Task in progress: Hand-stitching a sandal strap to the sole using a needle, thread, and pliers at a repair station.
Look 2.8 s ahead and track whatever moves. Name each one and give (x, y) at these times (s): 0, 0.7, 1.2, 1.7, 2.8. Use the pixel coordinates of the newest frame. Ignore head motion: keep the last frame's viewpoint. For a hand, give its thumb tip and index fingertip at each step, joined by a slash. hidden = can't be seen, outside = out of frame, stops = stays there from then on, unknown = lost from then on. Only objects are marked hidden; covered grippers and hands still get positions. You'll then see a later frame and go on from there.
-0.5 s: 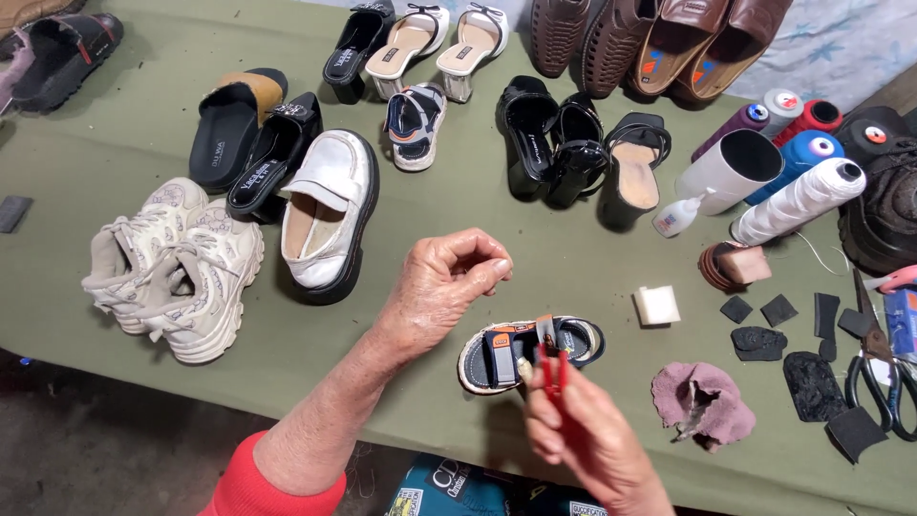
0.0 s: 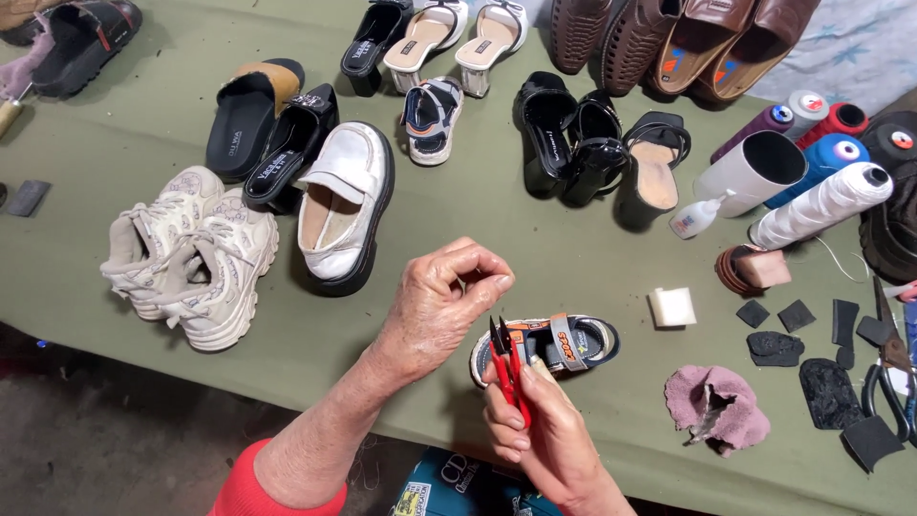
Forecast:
red thread snips: (510, 370) (508, 345) (511, 344) (501, 344) (496, 346)
left hand: (507, 280)/(504, 290) (468, 286)/(466, 301) (472, 294)/(481, 313) (475, 295)/(479, 312) (474, 302)/(479, 319)
right hand: (522, 365)/(487, 377) (521, 346)/(476, 340) (523, 332)/(481, 347) (515, 324)/(474, 351) (503, 330)/(481, 357)

